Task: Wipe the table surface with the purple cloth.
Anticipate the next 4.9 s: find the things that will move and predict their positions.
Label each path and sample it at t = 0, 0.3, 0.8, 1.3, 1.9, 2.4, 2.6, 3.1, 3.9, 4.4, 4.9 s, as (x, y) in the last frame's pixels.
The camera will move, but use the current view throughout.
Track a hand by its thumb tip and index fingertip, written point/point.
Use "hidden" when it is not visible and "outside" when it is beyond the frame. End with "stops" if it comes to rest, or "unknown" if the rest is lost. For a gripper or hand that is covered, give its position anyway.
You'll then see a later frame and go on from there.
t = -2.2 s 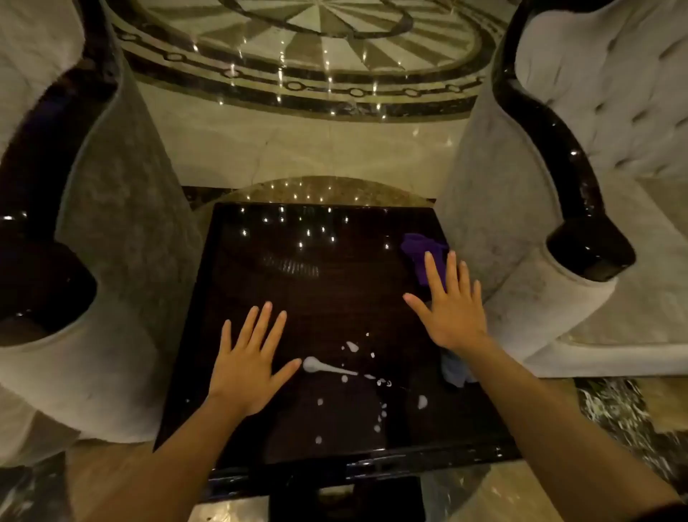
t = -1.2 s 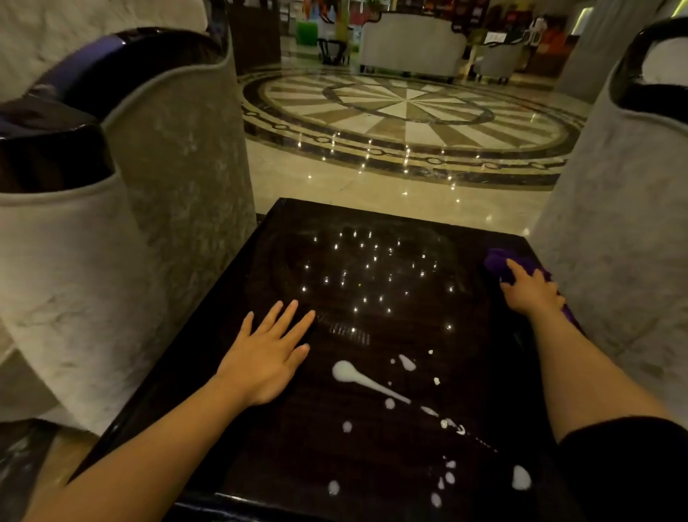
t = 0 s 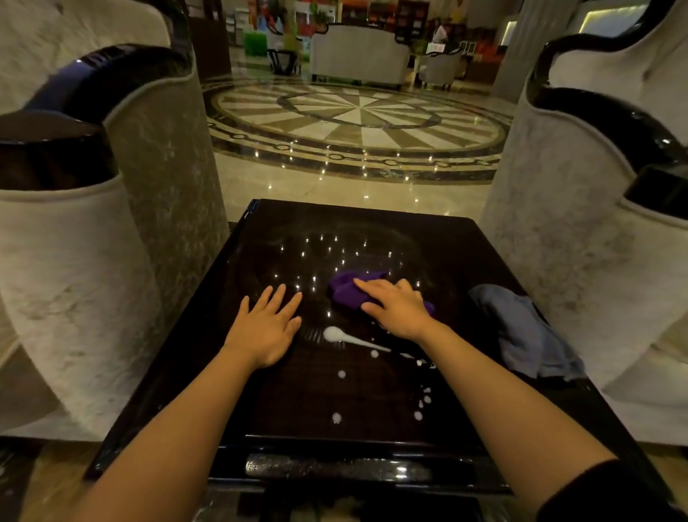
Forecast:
purple cloth: (368, 292) (352, 318) (336, 396) (377, 444) (458, 349) (422, 355) (394, 372) (367, 479) (381, 447) (370, 436) (415, 391)
left hand: (297, 315)/(296, 288) (296, 317)/(295, 292) (293, 342)/(292, 313) (294, 354)/(292, 322) stops
right hand: (361, 300)/(354, 275) (345, 330)/(333, 312) (339, 418)/(317, 398) (394, 451)/(368, 431) (460, 349)/(469, 323) (405, 352)/(403, 321) (385, 377)/(373, 343) (372, 476)/(344, 434) (379, 474)/(357, 411) (389, 507)/(360, 407) (405, 406)/(403, 333)

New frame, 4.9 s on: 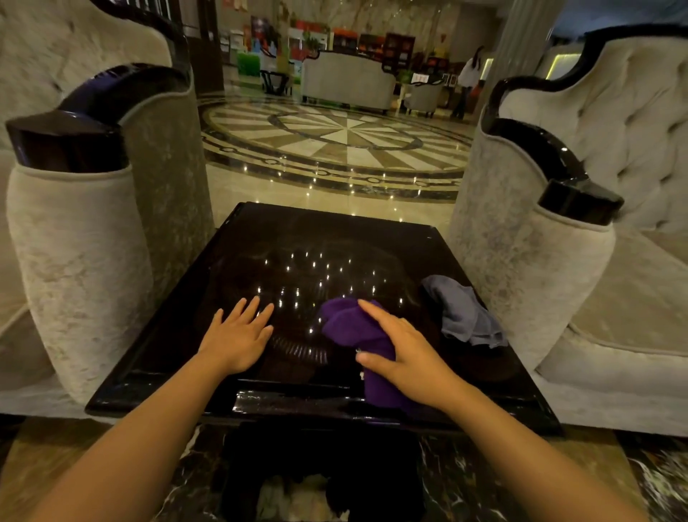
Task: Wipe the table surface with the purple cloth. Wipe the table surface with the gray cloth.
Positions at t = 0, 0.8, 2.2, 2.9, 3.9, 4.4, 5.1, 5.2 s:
purple cloth: (363, 342) (423, 237) (433, 258) stops
gray cloth: (463, 312) (463, 312) (463, 312) (444, 306) (329, 339) (334, 399) (458, 321) (456, 320)
left hand: (270, 324)/(269, 299) (289, 281)/(292, 261) (287, 280)/(290, 265) (268, 309)/(272, 287) (267, 311)/(268, 290) (261, 329)/(264, 306) stops
right hand: (354, 351)/(355, 296) (420, 239)/(424, 225) (434, 289)/(447, 265) (430, 295)/(434, 275) (318, 340)/(287, 322) (343, 379)/(304, 373) (442, 311)/(446, 289) (443, 315)/(439, 291)

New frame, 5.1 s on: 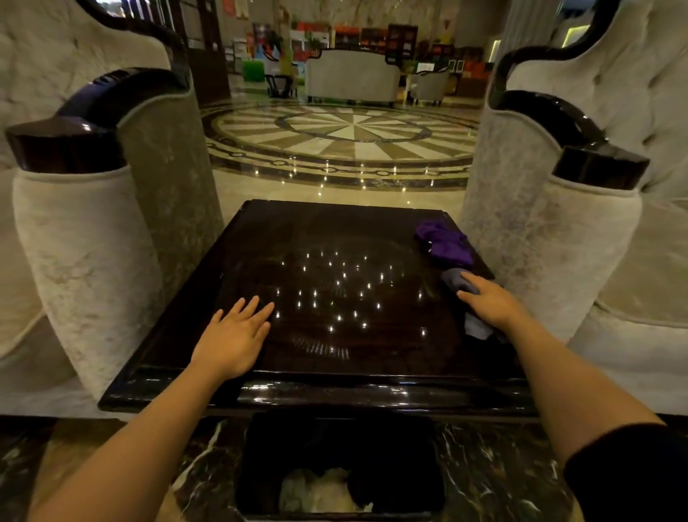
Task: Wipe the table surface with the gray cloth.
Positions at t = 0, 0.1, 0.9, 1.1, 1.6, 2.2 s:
gray cloth: (473, 303) (470, 302) (364, 372) (333, 387) (392, 284) (472, 293)
right hand: (456, 295)/(459, 272) (457, 298)/(452, 274) (346, 367)/(309, 343) (313, 385)/(277, 367) (399, 274)/(371, 241) (469, 280)/(475, 272)

